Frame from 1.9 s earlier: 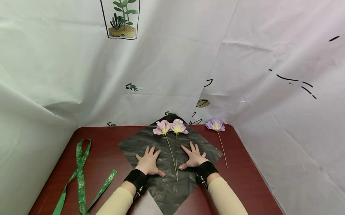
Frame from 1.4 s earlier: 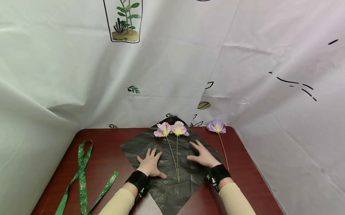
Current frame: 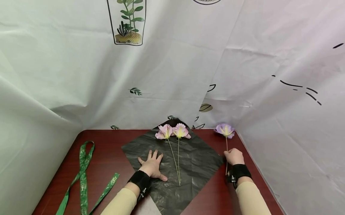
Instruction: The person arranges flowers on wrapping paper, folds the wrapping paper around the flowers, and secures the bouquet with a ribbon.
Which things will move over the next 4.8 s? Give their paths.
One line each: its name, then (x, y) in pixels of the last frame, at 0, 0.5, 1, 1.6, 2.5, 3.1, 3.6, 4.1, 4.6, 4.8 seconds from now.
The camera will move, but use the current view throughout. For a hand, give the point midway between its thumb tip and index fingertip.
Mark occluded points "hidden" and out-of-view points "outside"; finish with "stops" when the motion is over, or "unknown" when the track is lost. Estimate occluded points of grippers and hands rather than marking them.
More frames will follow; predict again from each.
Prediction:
purple artificial flower: (225, 131) (185, 129) (174, 127) (176, 119) (174, 128) (172, 131) (170, 132) stops
right hand: (228, 155) (190, 159) (179, 155) (179, 150) (179, 155) (179, 155) (179, 155) (184, 171) (180, 181) (179, 181)

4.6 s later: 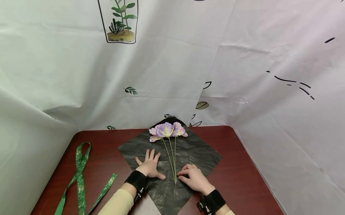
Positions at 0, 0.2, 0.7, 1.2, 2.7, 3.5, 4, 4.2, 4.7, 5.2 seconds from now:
right hand: (178, 179) (177, 180) (178, 180) (178, 179) (190, 184) (196, 185) (191, 178) (193, 174) (193, 172) (193, 170)

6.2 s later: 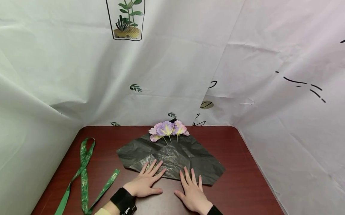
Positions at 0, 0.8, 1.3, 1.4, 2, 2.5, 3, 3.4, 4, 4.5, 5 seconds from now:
black wrapping paper: (171, 156) (171, 156) (171, 159) (172, 162) (172, 162) (173, 160) (172, 161) (175, 160) (180, 160) stops
left hand: (165, 182) (153, 174) (154, 179) (155, 184) (151, 182) (154, 186) (152, 186) (155, 182) (166, 180) (149, 166) (154, 170)
right hand: (177, 184) (194, 180) (195, 185) (196, 189) (200, 184) (195, 179) (182, 186) (182, 186) (182, 183) (177, 177) (175, 170)

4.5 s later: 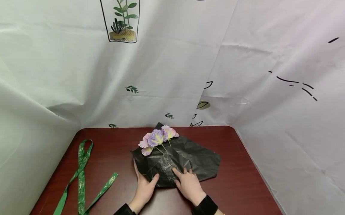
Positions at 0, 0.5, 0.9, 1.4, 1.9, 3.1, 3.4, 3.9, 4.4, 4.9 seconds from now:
black wrapping paper: (175, 161) (177, 160) (177, 158) (176, 155) (176, 155) (178, 154) stops
left hand: (147, 166) (151, 170) (154, 171) (154, 172) (164, 171) (171, 176) (169, 175) (172, 177) (176, 174) (181, 168)
right hand: (174, 177) (172, 170) (170, 167) (166, 163) (172, 164) (182, 172) (185, 169) (187, 167) (187, 161) (189, 158)

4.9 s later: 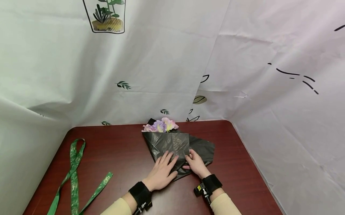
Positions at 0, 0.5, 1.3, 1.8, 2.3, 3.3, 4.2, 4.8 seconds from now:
left hand: (178, 165) (178, 167) (176, 171) (176, 172) (179, 168) (167, 167) (170, 170) (162, 165)
right hand: (186, 154) (187, 153) (186, 154) (187, 155) (187, 155) (184, 153) (165, 181) (164, 180)

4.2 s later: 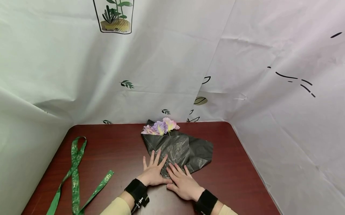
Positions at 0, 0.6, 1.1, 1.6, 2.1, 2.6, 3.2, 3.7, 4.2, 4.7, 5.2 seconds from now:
left hand: (170, 169) (162, 165) (154, 152) (151, 149) (169, 168) stops
right hand: (166, 180) (165, 178) (166, 178) (167, 178) (171, 173) (177, 153) (174, 146) (171, 145) (168, 144) (179, 141) (169, 180)

